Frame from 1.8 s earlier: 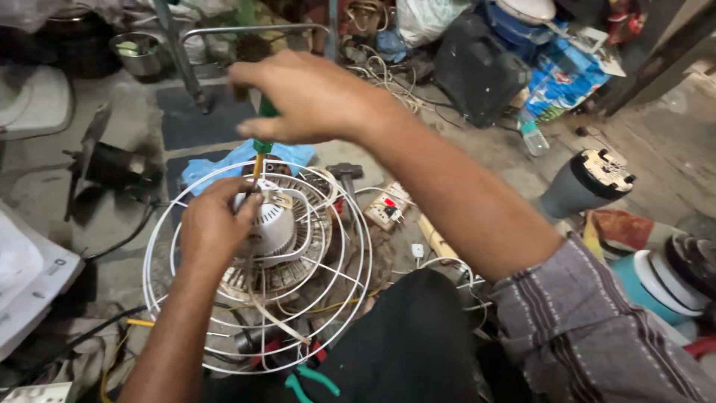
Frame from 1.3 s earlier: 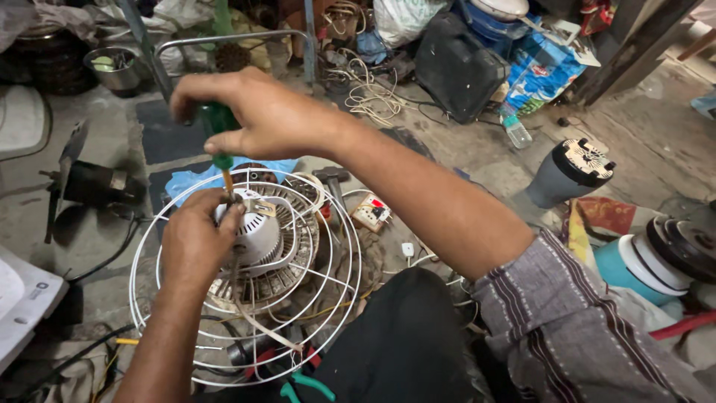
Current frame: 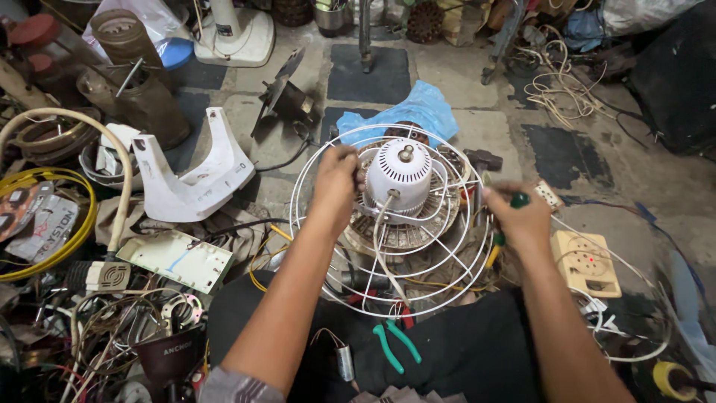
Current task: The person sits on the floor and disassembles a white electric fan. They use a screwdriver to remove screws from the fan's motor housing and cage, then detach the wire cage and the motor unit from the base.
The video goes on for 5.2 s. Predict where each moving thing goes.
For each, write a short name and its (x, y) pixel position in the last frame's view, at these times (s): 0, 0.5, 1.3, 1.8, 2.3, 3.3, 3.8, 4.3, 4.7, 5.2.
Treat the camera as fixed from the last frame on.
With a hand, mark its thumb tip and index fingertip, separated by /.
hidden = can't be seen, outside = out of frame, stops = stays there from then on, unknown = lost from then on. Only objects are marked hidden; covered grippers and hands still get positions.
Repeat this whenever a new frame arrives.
green and yellow screwdriver: (500, 237) (494, 254) (402, 285) (441, 164) (422, 158) (467, 191) (463, 223) (455, 226) (423, 281) (412, 271)
white fan motor with wire cage: (398, 185) (408, 185) (386, 185) (416, 166) (394, 164) (400, 171) (402, 173) (394, 176) (396, 172) (400, 179)
small metal bracket: (402, 161) (401, 163) (366, 277) hidden hidden hidden (265, 194) stops
left hand: (357, 155)/(359, 151) (410, 158)/(404, 151) (341, 264)/(363, 270) (273, 193)/(279, 200) (264, 192)/(260, 188) (275, 171)/(271, 160) (386, 191)/(377, 133) (403, 203)/(386, 137) (413, 198)/(382, 141) (371, 225)/(361, 194)
right hand: (486, 192)/(493, 187) (491, 211)/(492, 211) (380, 294)/(387, 272) (399, 183)/(442, 124) (386, 175)/(412, 119) (439, 192)/(451, 167) (430, 208)/(436, 181) (422, 204)/(439, 165) (428, 218)/(422, 227) (419, 218)/(412, 228)

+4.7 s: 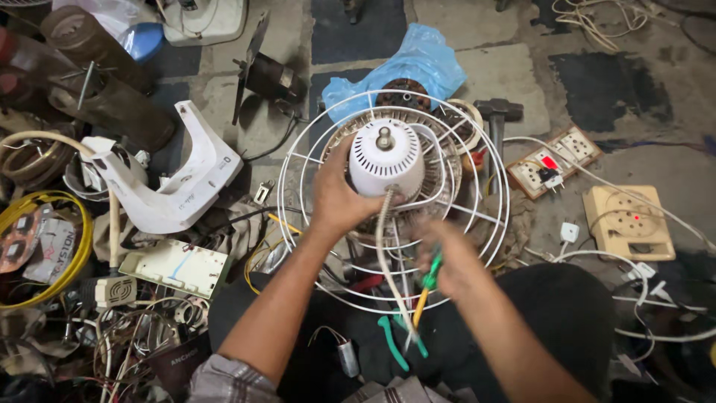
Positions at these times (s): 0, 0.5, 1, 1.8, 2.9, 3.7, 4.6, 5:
green and yellow screwdriver: (428, 282) (416, 271) (420, 272) (419, 275) (425, 275) (431, 295) (437, 282) (496, 250)
white fan motor with wire cage: (386, 165) (397, 167) (404, 168) (403, 167) (400, 170) (393, 167) stops
left hand: (403, 199)/(361, 134) (363, 227)/(346, 196) (352, 227)/(329, 196) (334, 196)/(328, 186) (339, 183)/(341, 175) (328, 207)/(326, 191) (351, 197)/(345, 188) (347, 194)/(338, 173)
right hand: (431, 211)/(426, 220) (420, 211)/(413, 223) (425, 214)/(424, 228) (423, 214)/(421, 229) (422, 212)/(423, 231) (413, 215)/(409, 232) (419, 214)/(418, 217) (523, 183)/(514, 188)

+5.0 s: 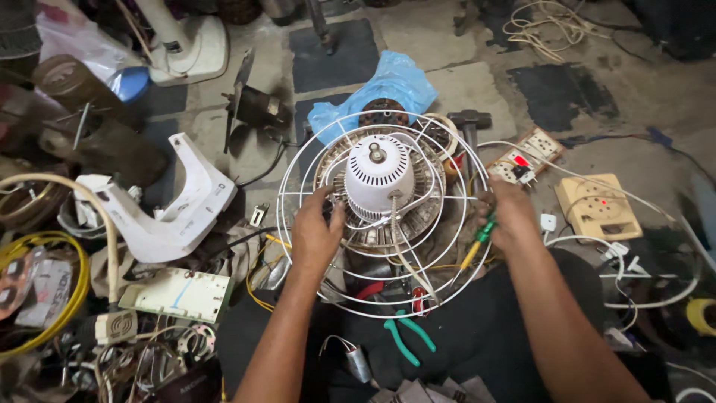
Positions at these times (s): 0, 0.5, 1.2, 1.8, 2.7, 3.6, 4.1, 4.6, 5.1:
green and yellow screwdriver: (479, 241) (535, 224) (503, 270) stops
white fan motor with wire cage: (378, 180) (373, 181) (372, 184) (369, 181) (368, 181) (367, 149) (326, 61) (350, 79) (398, 216)
left hand: (340, 204)/(329, 187) (320, 215)/(320, 206) (312, 241)/(294, 224) (352, 216)/(317, 174) (385, 209)/(342, 149) (375, 298)/(381, 277) (286, 133)/(286, 80) (136, 17)/outside (238, 189)/(252, 191)
right hand: (492, 178)/(485, 184) (533, 155)/(532, 159) (480, 175)/(481, 164) (417, 189)/(415, 164) (418, 193)/(414, 167) (498, 165)/(491, 168) (518, 16)/(522, 25) outside outside

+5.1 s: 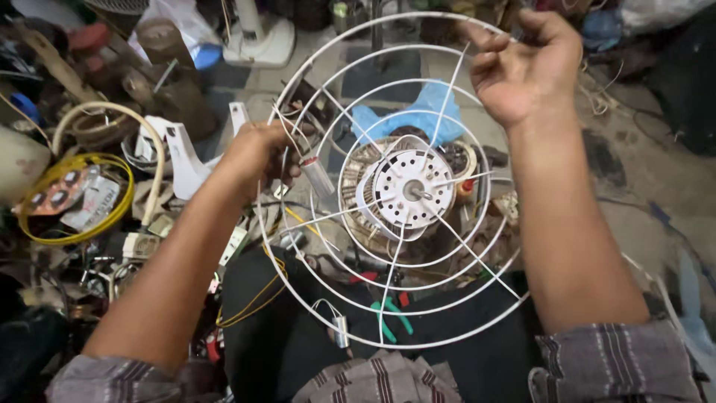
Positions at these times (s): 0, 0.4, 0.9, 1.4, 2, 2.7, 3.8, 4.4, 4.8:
white fan motor with wire cage: (409, 190) (410, 167) (408, 164) (408, 170) (403, 175) (407, 147) (392, 188) stops
left hand: (288, 132)/(298, 139) (285, 145)/(300, 147) (286, 135)/(297, 142) (281, 141)/(292, 147) (280, 145)/(290, 154) (289, 120)/(294, 120) (271, 222)/(245, 185) unknown
right hand: (527, 13)/(491, 17) (460, 49)/(458, 46) (543, 186)/(561, 158) (546, 192)/(540, 169) (545, 180)/(530, 169) (540, 153)/(528, 137) (601, 261)/(607, 243) outside (582, 402)/(589, 397)

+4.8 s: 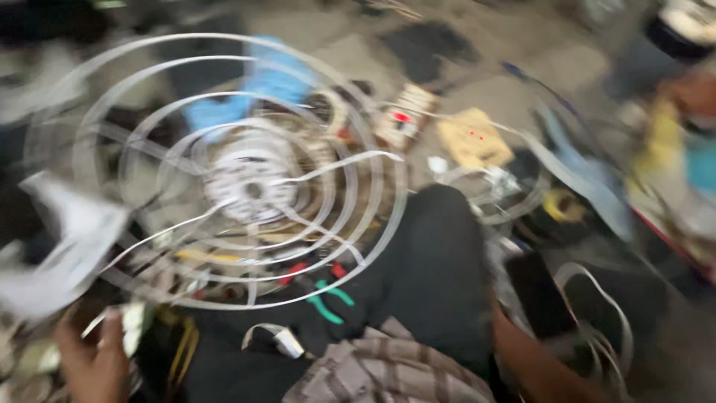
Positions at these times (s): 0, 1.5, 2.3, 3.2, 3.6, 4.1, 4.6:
green and yellow screwdriver: (375, 211) (375, 211) (375, 211) (375, 211) (375, 211) (411, 184) (441, 161)
white fan motor with wire cage: (251, 181) (190, 259) (272, 170) (275, 179) (179, 234) (244, 210) (211, 218)
left hand: (110, 320)/(78, 310) (60, 349)/(97, 340) outside (148, 264)/(152, 262) (24, 285)/(36, 237) (95, 235)/(118, 231) (84, 289)/(18, 291)

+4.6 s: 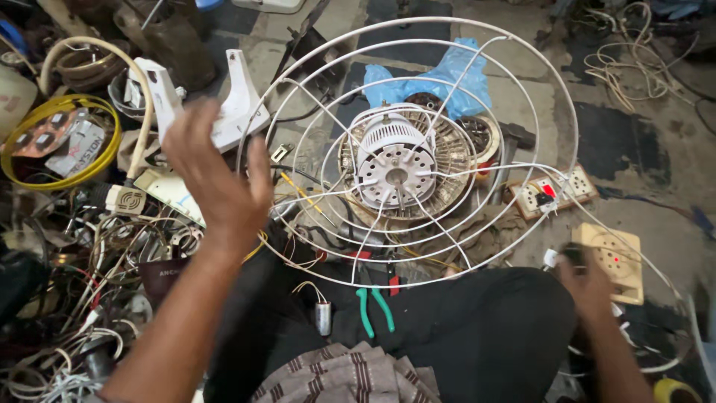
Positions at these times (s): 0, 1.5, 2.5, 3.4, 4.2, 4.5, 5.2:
green and yellow screwdriver: (574, 256) (422, 223) (417, 199) (421, 215) stops
white fan motor with wire cage: (395, 165) (389, 155) (392, 144) (378, 148) (392, 159) (391, 157) (390, 153)
left hand: (276, 149)/(246, 119) (399, 179)/(409, 177) (411, 187)/(411, 175) (381, 170)/(386, 155) (383, 167)/(397, 151) stops
right hand: (568, 261)/(582, 259) (420, 251)/(428, 239) (410, 232)/(419, 188) (416, 235)/(428, 225) (418, 242)/(434, 227) (417, 244)/(435, 228) (424, 244)/(439, 225)

